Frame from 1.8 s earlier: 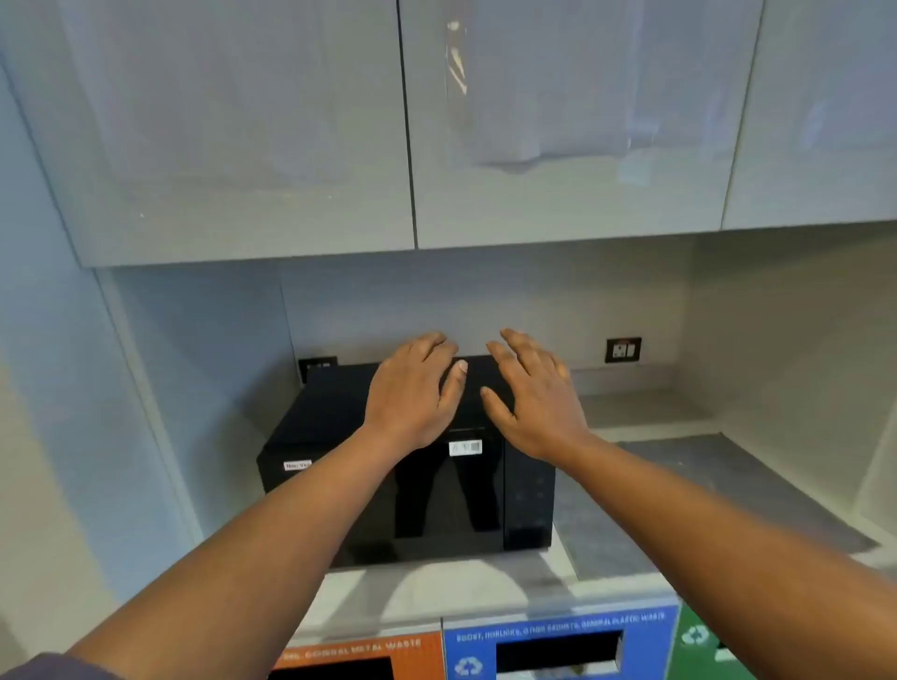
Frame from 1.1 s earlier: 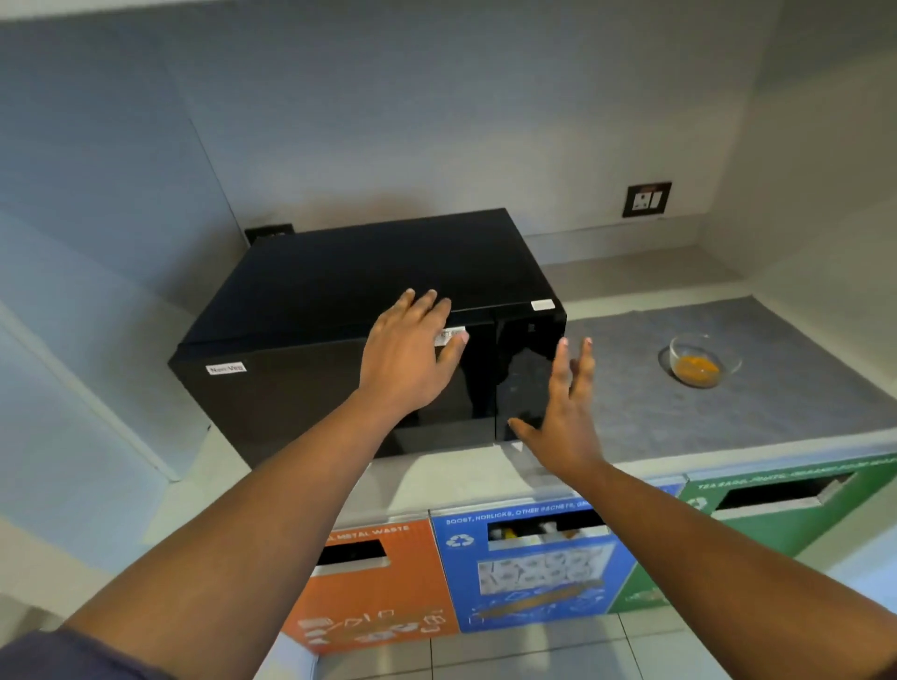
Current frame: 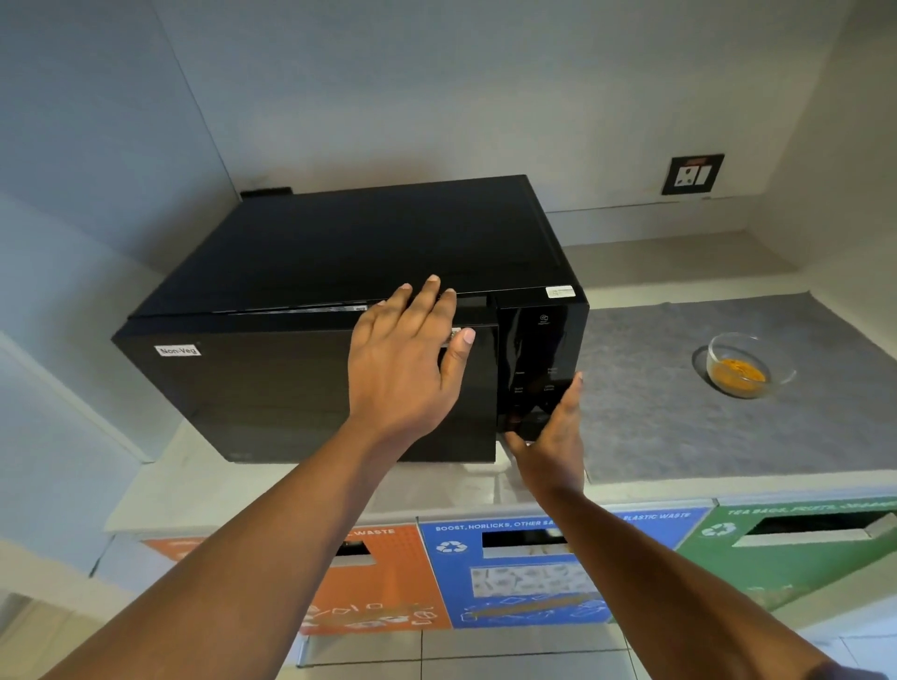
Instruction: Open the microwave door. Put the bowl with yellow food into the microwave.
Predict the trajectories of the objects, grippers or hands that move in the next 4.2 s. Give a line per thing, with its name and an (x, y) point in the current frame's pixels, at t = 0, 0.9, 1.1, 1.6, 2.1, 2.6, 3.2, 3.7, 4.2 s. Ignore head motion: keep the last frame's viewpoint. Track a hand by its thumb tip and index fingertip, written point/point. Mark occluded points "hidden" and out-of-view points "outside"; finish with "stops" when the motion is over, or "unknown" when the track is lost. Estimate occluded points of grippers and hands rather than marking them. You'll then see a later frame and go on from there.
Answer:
black microwave door: (320, 393) (320, 452) (316, 484) (223, 564) (137, 607) (82, 625) (59, 621) (176, 468) (176, 468)
left hand: (461, 327)/(445, 293) (389, 384)/(377, 350) (341, 392)/(302, 336) (224, 430)/(148, 371) (152, 471)/(99, 381) (85, 475)/(78, 379) (63, 478)/(86, 380) (288, 407)/(293, 326) (618, 406)/(620, 338)
right hand: (499, 431)/(572, 368) (485, 338)/(480, 269) (487, 348)/(473, 270) (465, 359)/(471, 273) (453, 358)/(471, 274) (451, 357)/(452, 274) (446, 366)/(452, 279) (479, 373)/(493, 295) (702, 384)/(730, 327)

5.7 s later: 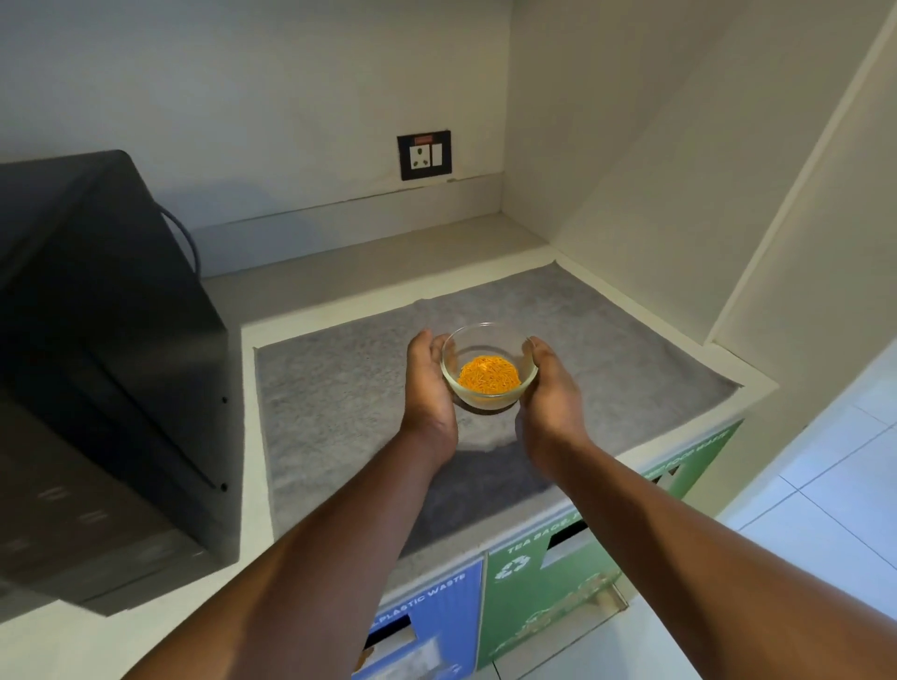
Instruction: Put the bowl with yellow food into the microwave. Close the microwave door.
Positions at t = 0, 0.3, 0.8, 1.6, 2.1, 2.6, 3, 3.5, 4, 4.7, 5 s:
glass bowl with yellow food: (489, 366) (464, 423) (222, 643) outside outside outside outside outside stops
left hand: (429, 335)/(464, 343) (408, 387)/(444, 390) (152, 586)/(205, 585) outside outside outside outside outside unknown
right hand: (529, 343)/(515, 342) (512, 399)/(493, 396) (319, 567)/(311, 549) outside outside outside outside outside outside outside outside

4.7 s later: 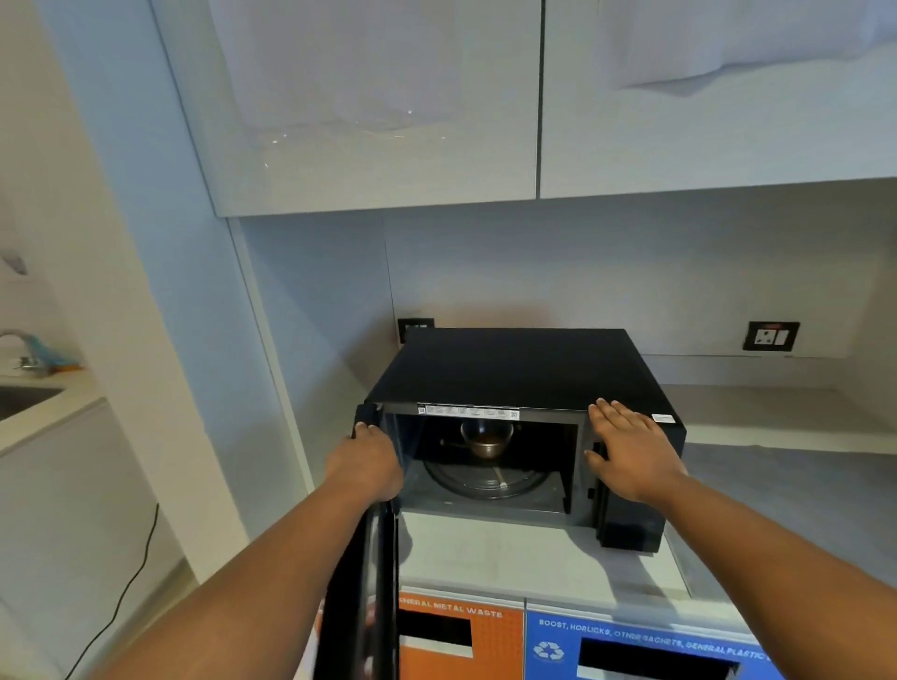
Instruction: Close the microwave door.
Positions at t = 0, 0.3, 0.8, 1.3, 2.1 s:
black microwave door: (360, 568) (429, 555) (474, 512) (473, 477) (475, 477)
left hand: (381, 468)/(367, 431) (424, 453)/(399, 419) (538, 444)/(534, 410) (569, 430)/(557, 387) (567, 420)/(547, 377)
right hand: (585, 447)/(592, 400) (586, 443)/(592, 399) (601, 415)/(604, 398) (593, 446)/(603, 402) (594, 439)/(602, 406)

